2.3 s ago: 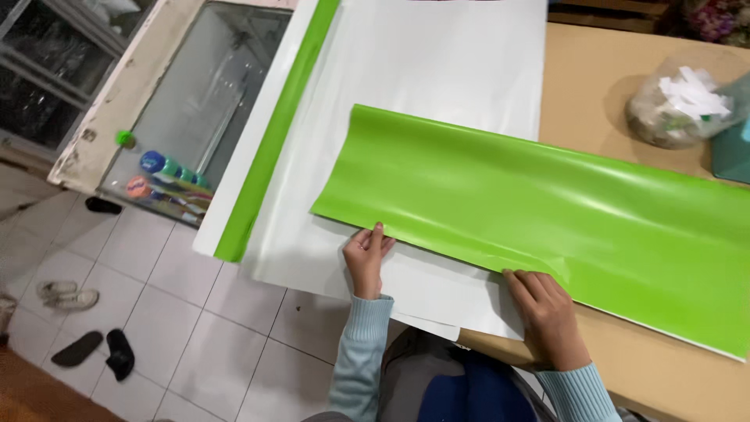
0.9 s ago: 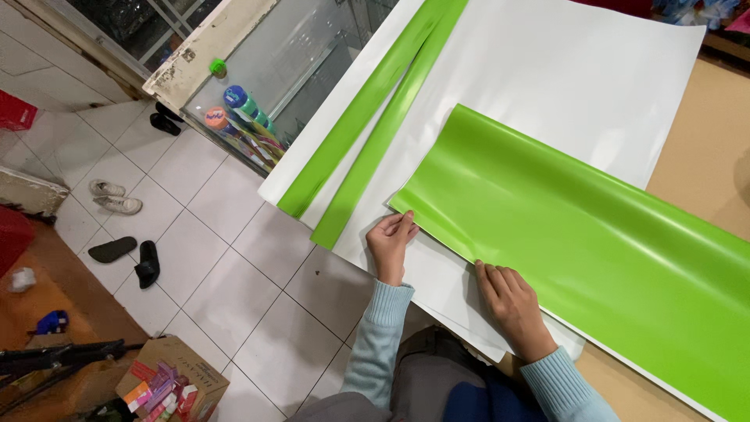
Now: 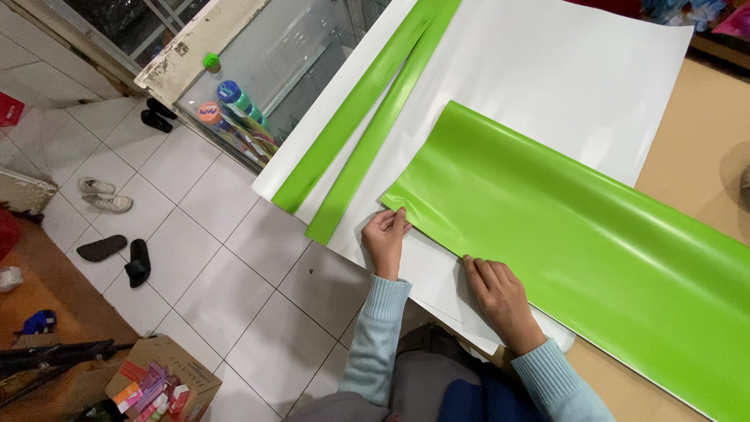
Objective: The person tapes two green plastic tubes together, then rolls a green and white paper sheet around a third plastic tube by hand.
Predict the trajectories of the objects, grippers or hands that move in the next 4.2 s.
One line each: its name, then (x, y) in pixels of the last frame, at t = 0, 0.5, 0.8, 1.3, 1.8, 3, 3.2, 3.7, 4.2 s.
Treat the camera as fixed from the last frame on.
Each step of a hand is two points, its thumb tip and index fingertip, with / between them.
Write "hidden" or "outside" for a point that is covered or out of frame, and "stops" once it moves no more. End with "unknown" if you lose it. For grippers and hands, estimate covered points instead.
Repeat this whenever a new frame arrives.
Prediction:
green and white paper sheet: (568, 244) (574, 248) (614, 254) (591, 254) (579, 254) (581, 258) (587, 261) stops
left hand: (405, 212)/(400, 213) (408, 216)/(400, 219) (462, 255)/(468, 254) (438, 253)/(453, 251) (435, 253)/(449, 251) (494, 290)/(513, 295) (498, 293)/(513, 295) (491, 293)/(510, 298) (506, 303)/(513, 303)
right hand: (474, 273)/(465, 263) (475, 272)/(469, 264) (483, 271)/(477, 262) (745, 412)/outside outside outside outside outside (586, 349)/(577, 340)

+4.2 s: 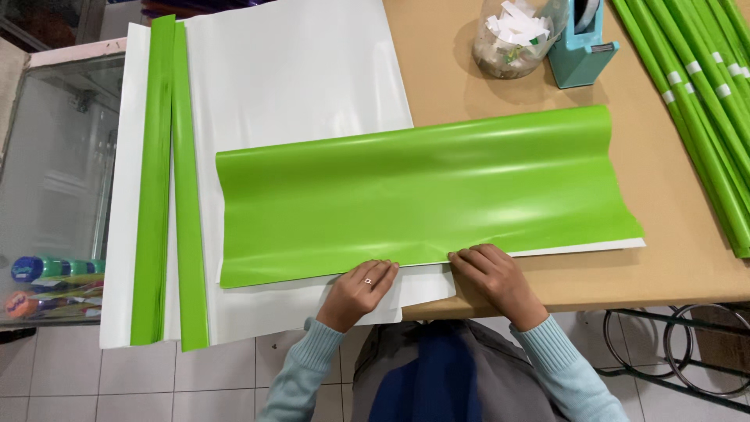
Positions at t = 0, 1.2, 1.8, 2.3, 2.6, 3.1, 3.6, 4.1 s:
left hand: (388, 273)/(392, 269) (412, 267)/(425, 268) (409, 271)/(426, 269) (407, 270)/(426, 266) (414, 270)/(427, 267) (415, 264)/(430, 270) (416, 270)/(414, 276) (414, 267)/(415, 272)
right hand: (462, 261)/(453, 260) (390, 177)/(401, 148) (427, 143)/(455, 123) (560, 107)/(601, 100) (508, 129)/(533, 108) (334, 169)/(336, 139) (250, 171)/(247, 147) (290, 169)/(298, 133)

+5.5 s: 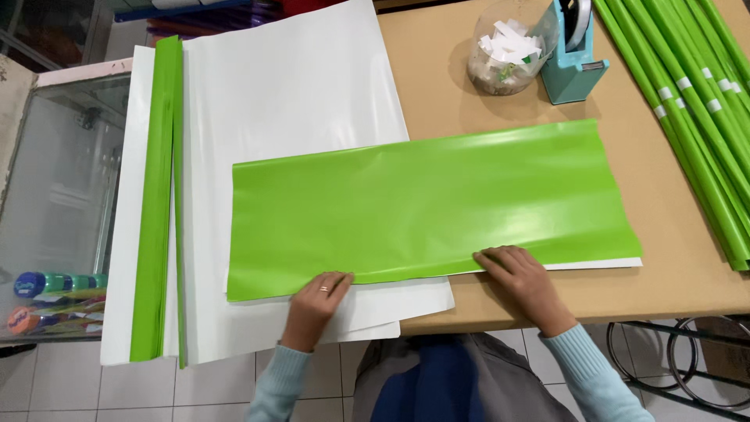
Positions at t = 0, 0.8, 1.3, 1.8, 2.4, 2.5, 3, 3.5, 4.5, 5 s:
green and white paper sheet: (428, 209) (417, 206) (421, 206) (415, 204) (388, 207) (386, 208) (406, 213) (411, 209) (421, 200) (398, 201)
left hand: (339, 287)/(347, 276) (289, 260)/(282, 263) (283, 249)/(276, 250) (400, 262)/(416, 242) (374, 244)/(382, 246) (373, 246)/(380, 247) (382, 249)/(392, 251) (308, 269)/(311, 263) (361, 239)/(371, 232) (336, 245)/(340, 251)
right hand: (492, 271)/(478, 253) (576, 234)/(571, 198) (473, 258)/(461, 247) (467, 252)/(461, 247) (549, 250)/(564, 234) (571, 249)/(586, 233) (449, 253)/(445, 248) (481, 248)/(475, 234) (478, 243)/(490, 234) (530, 231)/(553, 231)

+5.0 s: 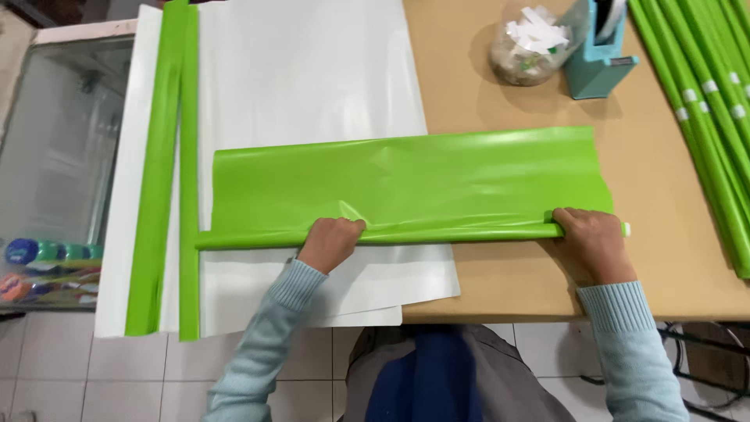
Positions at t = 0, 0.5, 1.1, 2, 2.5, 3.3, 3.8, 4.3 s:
green and white paper sheet: (408, 192) (400, 192) (421, 195) (404, 199) (405, 199) (427, 199) (438, 202) (434, 201)
left hand: (341, 234)/(346, 239) (341, 231)/(346, 239) (382, 228)/(387, 228) (365, 238)/(375, 231) (364, 235)/(371, 240) (307, 247)/(298, 243) (233, 243)/(244, 201) (302, 245)/(317, 226)
right hand: (541, 232)/(564, 233) (564, 240)/(575, 194) (461, 243)/(454, 229) (549, 239)/(544, 218) (535, 242)/(535, 204) (494, 240)/(483, 226) (502, 248)/(505, 232) (504, 242)/(500, 226)

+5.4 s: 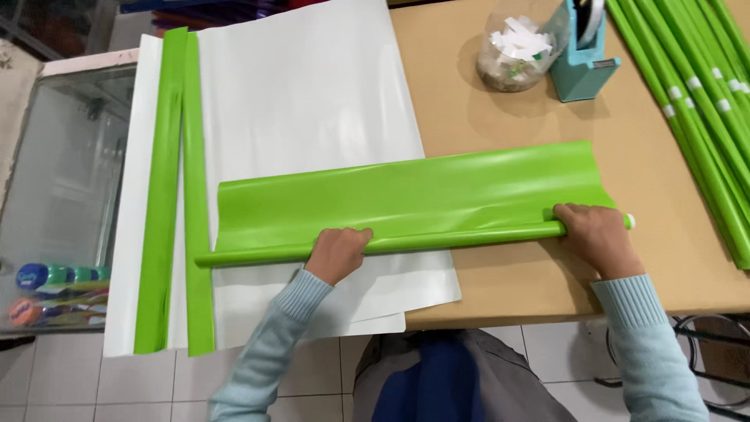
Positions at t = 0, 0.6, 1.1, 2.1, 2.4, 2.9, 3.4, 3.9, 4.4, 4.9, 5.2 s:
green and white paper sheet: (410, 207) (429, 207) (427, 212) (427, 215) (421, 219) (427, 221) (426, 223) (424, 227) (434, 223) (427, 214) (430, 217)
left hand: (355, 250)/(364, 243) (351, 254)/(349, 249) (377, 249)/(387, 228) (395, 236)/(404, 230) (409, 239)/(420, 234) (413, 250)/(412, 246) (409, 234)/(418, 226) (406, 235)/(412, 235) (406, 234)/(411, 226) (400, 207)/(406, 204) (403, 202)/(410, 202)
right hand: (568, 233)/(560, 218) (493, 246)/(491, 234) (498, 251)/(487, 235) (481, 250)/(479, 234) (473, 254)/(475, 239) (479, 234)/(470, 229) (465, 248)/(464, 229) (472, 246)/(463, 229) (468, 241)/(467, 221) (474, 230)/(475, 214) (478, 228)/(474, 214)

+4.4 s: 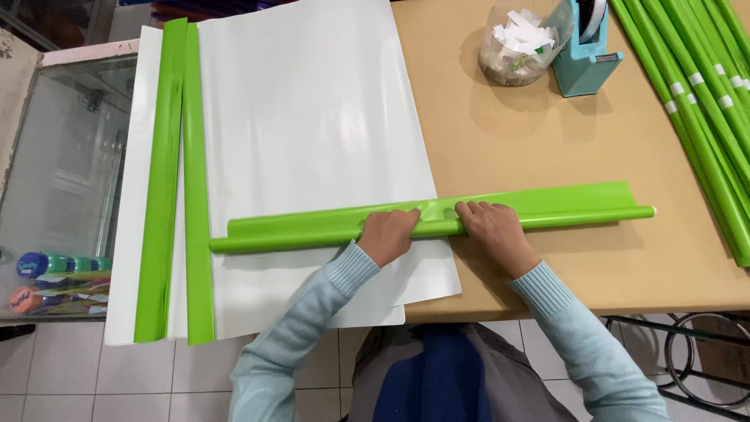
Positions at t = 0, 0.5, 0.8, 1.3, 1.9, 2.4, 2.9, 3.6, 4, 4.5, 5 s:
green and white paper sheet: (434, 218) (427, 209) (429, 211) (442, 214) (438, 212) (445, 216) (446, 220) (362, 151) (358, 176) (342, 172) (342, 184)
left hand: (405, 229)/(411, 220) (400, 201)/(406, 198) (403, 196)/(410, 196) (404, 219)/(407, 214) (414, 194)/(416, 197) (409, 215)/(417, 208) (405, 215)/(412, 205) (326, 155)/(367, 136) (301, 132)/(332, 149) (306, 142)/(329, 162) (293, 141)/(311, 160)
right hand: (467, 236)/(467, 217) (473, 225)/(475, 210) (478, 223)/(474, 209) (485, 217)/(479, 205) (486, 226)/(482, 211) (486, 230)/(481, 215) (492, 234)/(490, 226) (446, 251)/(464, 264) (454, 276)/(472, 282) (468, 268)/(466, 239) (474, 280)/(481, 274)

